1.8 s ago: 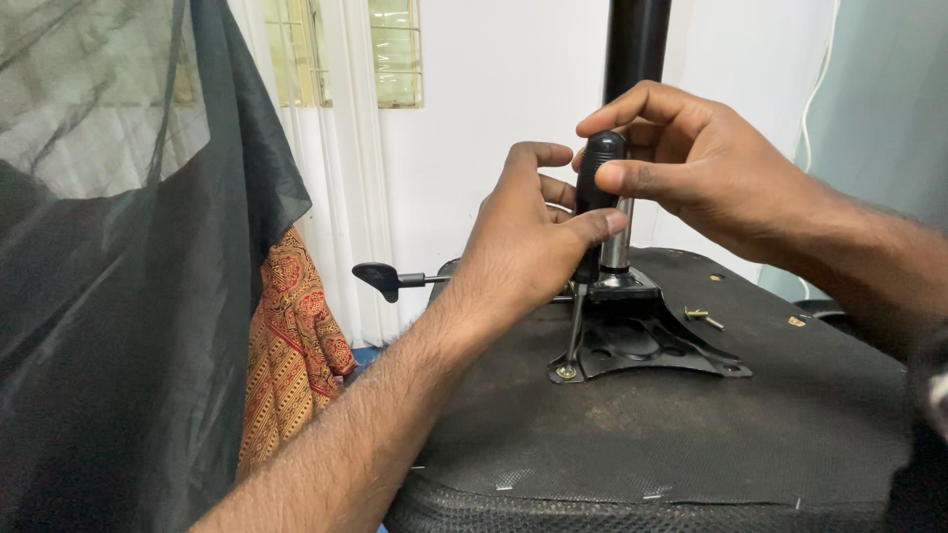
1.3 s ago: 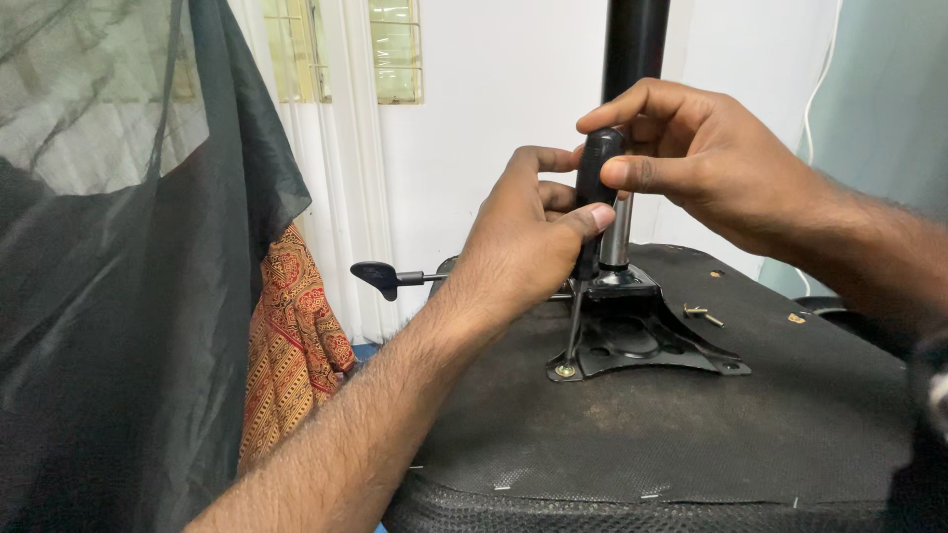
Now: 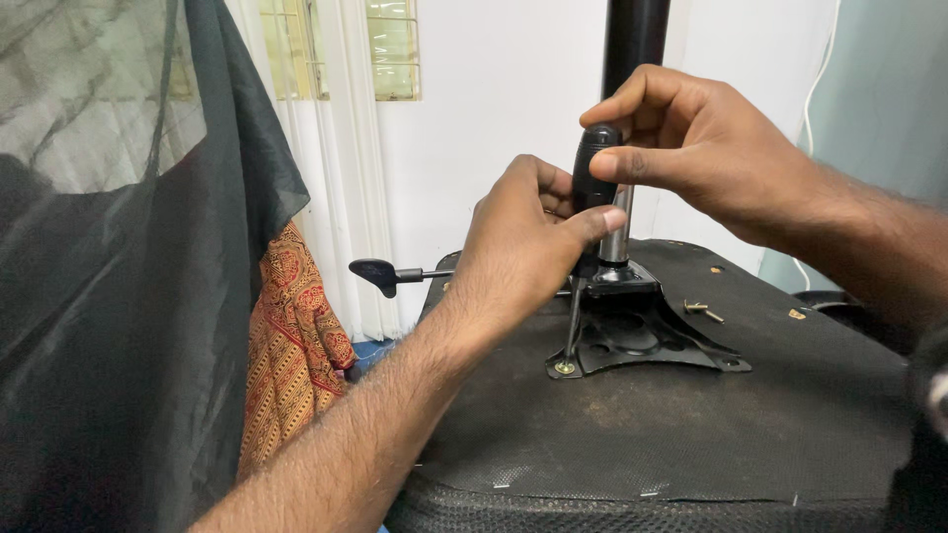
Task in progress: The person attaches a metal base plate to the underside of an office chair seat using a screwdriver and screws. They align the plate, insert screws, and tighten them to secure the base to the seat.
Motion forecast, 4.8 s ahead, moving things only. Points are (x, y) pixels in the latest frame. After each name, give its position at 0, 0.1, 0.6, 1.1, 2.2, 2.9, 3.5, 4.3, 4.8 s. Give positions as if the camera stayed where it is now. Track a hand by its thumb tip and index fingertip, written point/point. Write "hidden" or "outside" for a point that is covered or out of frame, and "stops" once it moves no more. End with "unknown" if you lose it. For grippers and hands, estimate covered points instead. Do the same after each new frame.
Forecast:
black-handled screwdriver: (585, 244) (586, 245) (584, 247) (580, 235) (578, 246) (606, 224) (763, 269) (807, 276) (812, 284)
brass screw: (695, 306) (695, 306) (695, 306) (695, 306) (695, 306) (695, 306) (695, 306) (694, 257) (708, 229)
left hand: (612, 210)/(568, 198) (609, 212)/(567, 201) (590, 213)/(577, 187) (612, 225)/(571, 215) (596, 236)/(599, 228) (634, 213)/(614, 210) (694, 325)/(667, 319) (694, 270)/(670, 255) (702, 237)/(691, 231)
right hand: (604, 164)/(595, 138) (603, 161)/(592, 136) (592, 161)/(605, 138) (609, 157)/(568, 128) (584, 160)/(578, 137) (641, 155)/(621, 106) (685, 278)/(692, 268) (699, 269)/(714, 272) (703, 239)/(728, 259)

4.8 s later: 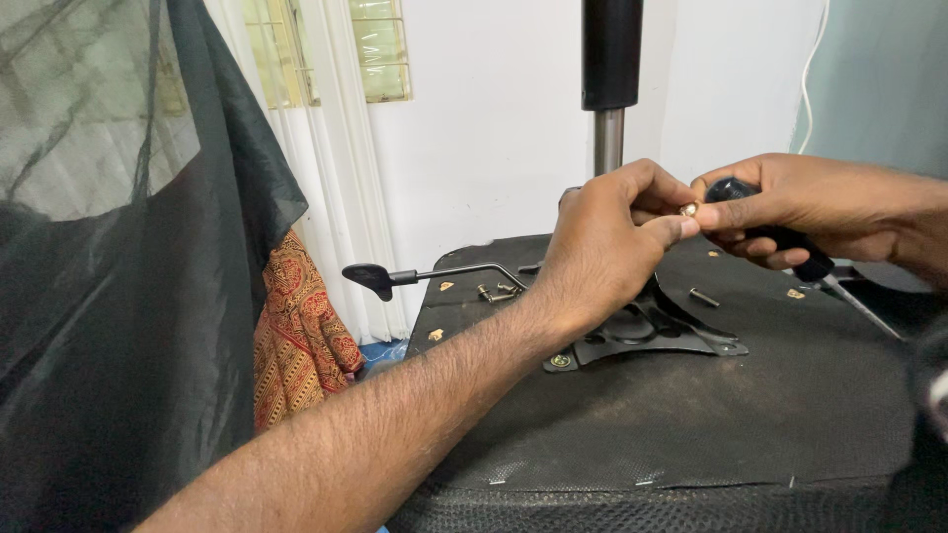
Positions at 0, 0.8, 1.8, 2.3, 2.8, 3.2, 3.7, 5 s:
black-handled screwdriver: (806, 259) (824, 160) (777, 196) (772, 193) (772, 194) (748, 203) (761, 199) (754, 204)
brass screw: (689, 212) (739, 335) (733, 337) (728, 332) (729, 333) (727, 336) (733, 337) (735, 339)
left hand: (688, 219)/(678, 213) (742, 339)/(729, 332) (737, 335)/(721, 333) (741, 331)/(710, 333) (739, 329)/(711, 332) (733, 333)/(712, 338) (789, 229)/(734, 203) (759, 177)/(713, 113)
right hand: (693, 220)/(720, 239) (848, 45)/(818, 47) (790, 101)/(766, 62) (793, 99)/(769, 60) (786, 101)/(768, 58) (784, 104)/(735, 65) (774, 117)/(778, 66) (797, 113)/(772, 73)

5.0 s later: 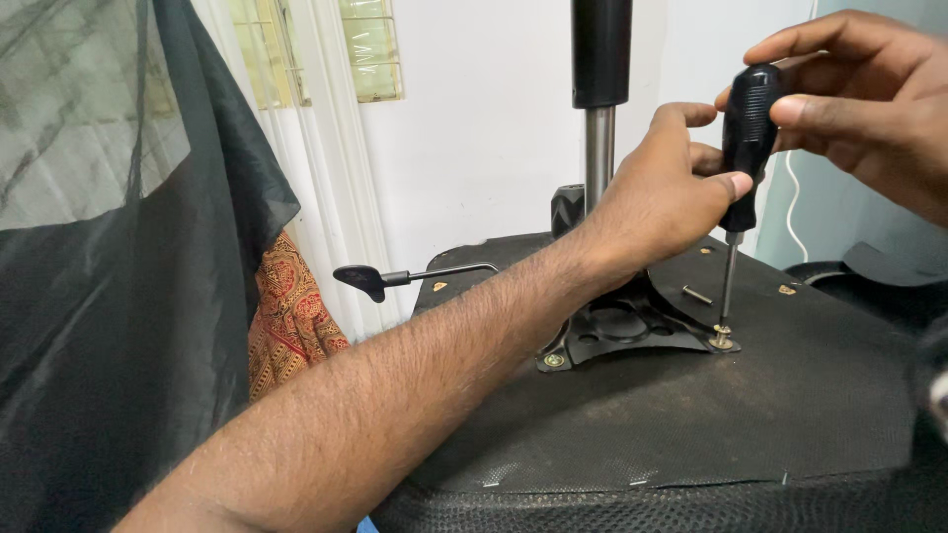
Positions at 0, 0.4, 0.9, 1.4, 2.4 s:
left hand: (744, 170)/(699, 106) (745, 173)/(688, 114) (744, 179)/(698, 128) (761, 182)/(703, 130) (754, 187)/(708, 139)
right hand: (780, 105)/(756, 65) (779, 97)/(761, 53) (780, 97)/(766, 53) (764, 118)/(764, 69) (768, 104)/(742, 75)

